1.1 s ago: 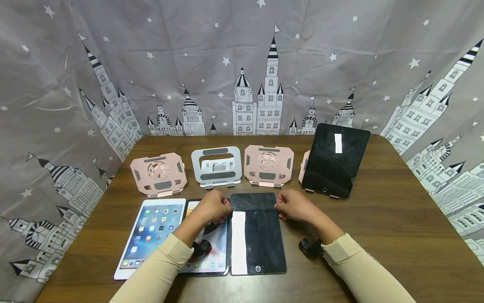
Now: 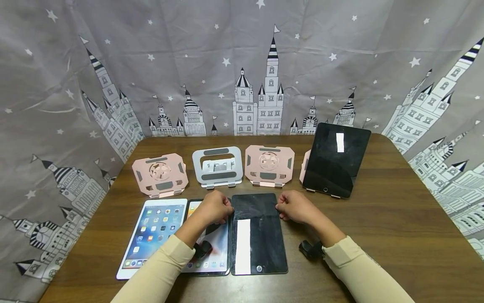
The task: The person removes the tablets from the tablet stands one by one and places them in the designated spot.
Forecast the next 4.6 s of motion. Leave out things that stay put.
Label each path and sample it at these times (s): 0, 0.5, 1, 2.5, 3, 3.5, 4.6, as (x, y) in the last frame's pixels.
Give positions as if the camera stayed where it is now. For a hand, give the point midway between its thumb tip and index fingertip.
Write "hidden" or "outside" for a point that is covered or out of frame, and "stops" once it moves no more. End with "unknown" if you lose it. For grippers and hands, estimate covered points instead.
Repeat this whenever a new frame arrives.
black tablet: (337, 160) (337, 160) (337, 160) (336, 161) (338, 161) (338, 161) (325, 181)
left hand: (232, 213) (233, 212) (267, 181) (318, 136) (320, 136) (318, 139) (303, 162)
right hand: (280, 208) (284, 207) (321, 188) (368, 144) (371, 146) (372, 147) (357, 162)

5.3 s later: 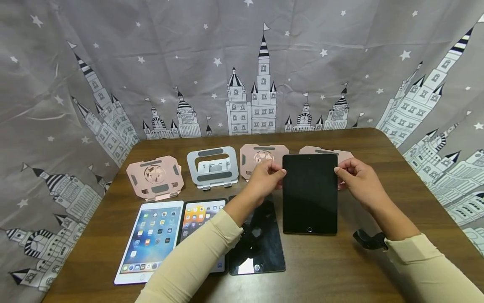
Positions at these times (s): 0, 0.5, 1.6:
black tablet: (310, 194) (309, 208) (308, 228)
left hand: (286, 172) (282, 186) (276, 207)
right hand: (337, 170) (331, 181) (324, 201)

